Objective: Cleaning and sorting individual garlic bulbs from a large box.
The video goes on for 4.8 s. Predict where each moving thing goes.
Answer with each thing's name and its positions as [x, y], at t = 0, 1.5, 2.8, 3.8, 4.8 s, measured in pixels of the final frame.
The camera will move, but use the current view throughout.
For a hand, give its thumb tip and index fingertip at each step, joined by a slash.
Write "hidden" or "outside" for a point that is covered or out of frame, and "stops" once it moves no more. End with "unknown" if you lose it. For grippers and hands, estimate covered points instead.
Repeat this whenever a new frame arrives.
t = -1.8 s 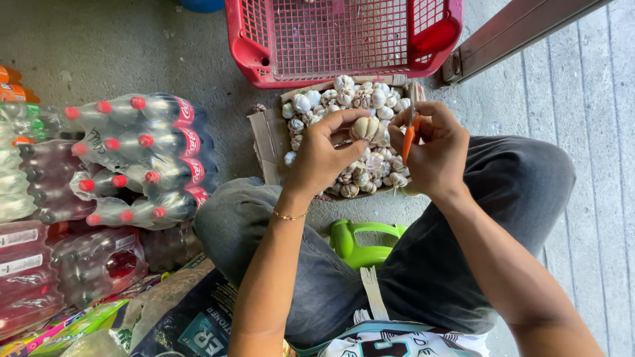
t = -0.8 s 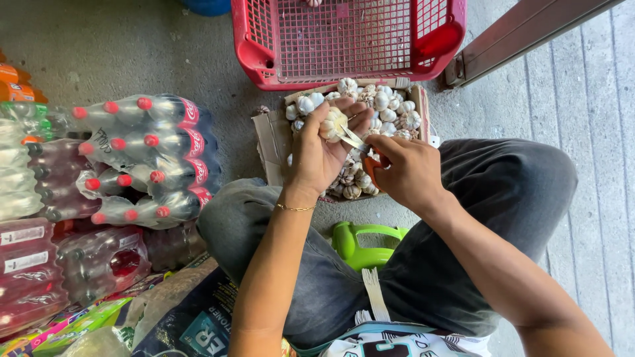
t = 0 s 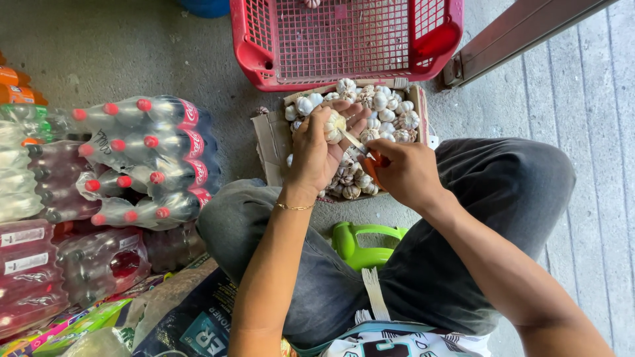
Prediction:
orange-handled scissors: [366, 155] [367, 158] [364, 171] [365, 172] [373, 162]
cream garlic bulb: [332, 127] [337, 139] [335, 138] [336, 136] [347, 138]
left hand: [324, 108]/[346, 105] [319, 112]/[347, 125] [322, 115]/[339, 119] [328, 113]/[339, 122] [334, 108]/[362, 122]
right hand: [364, 159]/[369, 146] [364, 165]/[368, 150] [354, 178]/[364, 162] [353, 180]/[367, 173] [360, 167]/[374, 162]

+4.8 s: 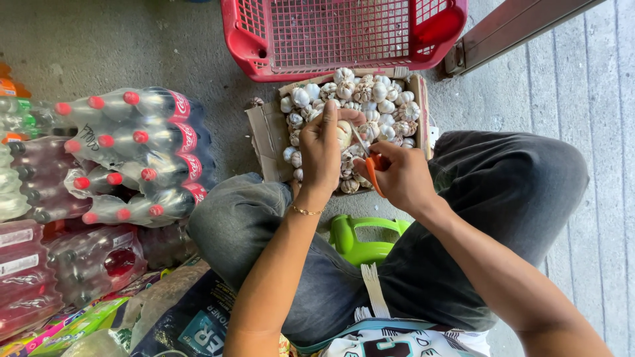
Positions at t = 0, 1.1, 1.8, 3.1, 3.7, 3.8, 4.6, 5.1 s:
orange-handled scissors: [369, 159] [374, 149] [362, 150] [375, 144] [378, 140] [374, 137] [344, 114] [370, 97]
cream garlic bulb: [341, 135] [349, 143] [326, 127] [332, 128] [358, 134] [358, 136] [332, 125] [350, 98]
left hand: [327, 104]/[357, 117] [340, 108]/[363, 137] [310, 103]/[331, 109] [325, 100]/[334, 117] [350, 119]/[365, 111] [355, 121]/[369, 119] [327, 109]/[334, 95] [344, 118]/[343, 79]
right hand: [356, 165]/[370, 159] [361, 148]/[371, 129] [352, 155]/[364, 143] [356, 151]/[373, 134] [356, 155]/[377, 114] [358, 157]/[383, 108] [349, 134]/[340, 102] [361, 118]/[356, 78]

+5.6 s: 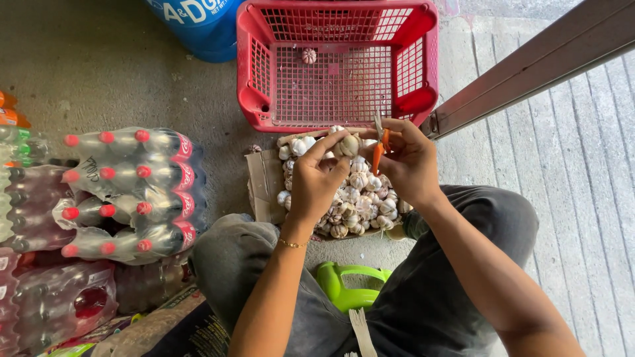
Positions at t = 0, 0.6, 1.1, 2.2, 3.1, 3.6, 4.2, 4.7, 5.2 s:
orange-handled scissors: [380, 144] [377, 153] [358, 194] [366, 173] [342, 191] [340, 179] [344, 178] [352, 169] [399, 71]
cream garlic bulb: [347, 146] [344, 153] [318, 148] [332, 159] [318, 153] [318, 155] [319, 159] [328, 161] [338, 105]
left hand: [351, 159]/[347, 133] [353, 158]/[347, 139] [307, 141]/[309, 135] [327, 154]/[323, 150] [307, 152]/[300, 152] [312, 156]/[303, 154] [310, 153]/[303, 150] [314, 144]/[328, 147] [356, 188]/[350, 189]
right hand: [369, 151]/[374, 123] [363, 158]/[368, 133] [347, 204]/[337, 199] [351, 181]/[347, 184] [340, 197]/[347, 180] [338, 185]/[343, 169] [346, 180]/[351, 169] [343, 184]/[351, 150] [373, 97]/[389, 83]

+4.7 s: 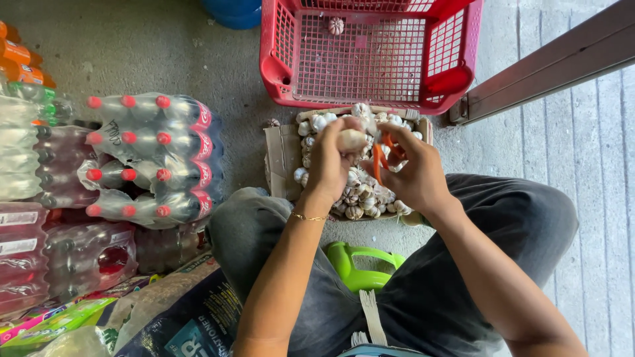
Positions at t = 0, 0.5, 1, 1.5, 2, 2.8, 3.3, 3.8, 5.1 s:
orange-handled scissors: [378, 151] [438, 48] [465, 140] [458, 136] [463, 144] [433, 151] [410, 161] [398, 169] [407, 178]
cream garlic bulb: [351, 141] [367, 81] [416, 44] stops
white garlic bulb: [317, 123] [317, 123] [317, 123] [317, 123] [314, 136] [388, 160] [377, 140] [369, 143] [381, 152]
left hand: [338, 122]/[353, 126] [377, 172]/[370, 173] [350, 183]/[351, 172] [367, 168]/[369, 166] [310, 140]/[312, 125] [391, 172]/[386, 158] [368, 123]/[381, 120] [354, 117]/[376, 125] [375, 123]/[395, 139]
right hand: [367, 166]/[379, 130] [407, 74]/[425, 60] [456, 154]/[457, 150] [451, 151]/[457, 138] [454, 156]/[456, 142] [430, 162]/[435, 150] [407, 165]/[411, 155] [394, 172]/[399, 169] [396, 184]/[409, 195]

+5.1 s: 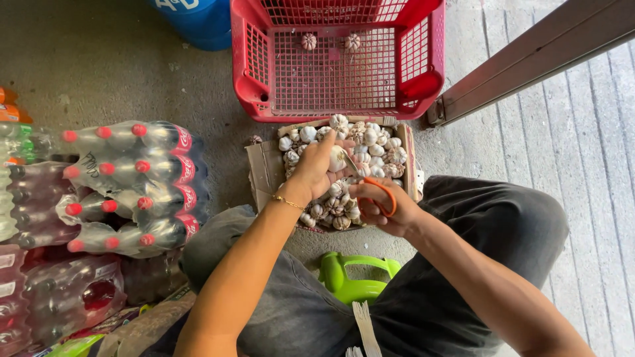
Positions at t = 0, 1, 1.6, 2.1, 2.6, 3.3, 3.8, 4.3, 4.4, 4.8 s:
orange-handled scissors: [364, 181] [352, 201] [356, 206] [359, 208] [360, 209] [347, 208] [353, 205] [357, 205] [351, 206] [349, 203]
white garlic bulb: [336, 158] [334, 164] [333, 185] [340, 184] [330, 173] [329, 174] [329, 179] [324, 175] [325, 175] [331, 177]
left hand: [330, 129]/[352, 143] [327, 144]/[342, 146] [325, 168]/[336, 174] [326, 171]/[347, 172] [309, 161]/[331, 159] [313, 160]/[329, 161] [311, 166]/[328, 164] [304, 164]/[321, 162] [308, 161]/[324, 159] [322, 163]/[333, 164]
right hand: [354, 188]/[367, 198] [341, 202]/[353, 196] [345, 210]/[351, 219] [359, 200]/[354, 211] [353, 203]/[356, 215] [339, 209]/[349, 201] [342, 209]/[347, 217] [345, 204]/[350, 207] [343, 206]/[352, 200] [346, 203]/[352, 201]

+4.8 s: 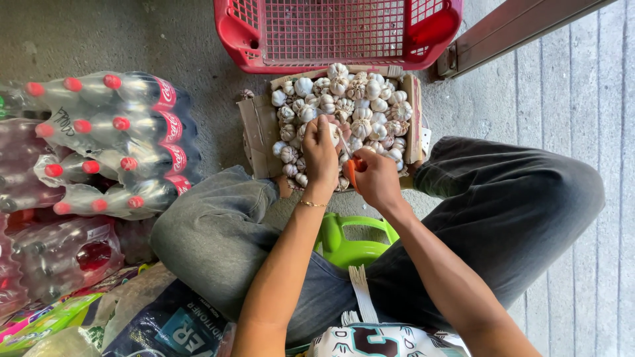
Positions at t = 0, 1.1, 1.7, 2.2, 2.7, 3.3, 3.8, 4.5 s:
left hand: [322, 118]/[334, 120] [317, 106]/[343, 128] [315, 110]/[338, 132] [318, 112]/[338, 122] [305, 113]/[324, 109] [324, 110]/[321, 137] [312, 113]/[338, 123] [326, 123]/[343, 127]
right hand: [347, 163]/[353, 160] [351, 162]/[357, 145] [347, 165]/[357, 156] [347, 166]/[354, 157] [346, 164]/[353, 162] [345, 167]/[354, 153] [348, 161]/[355, 164] [349, 172]/[360, 160]

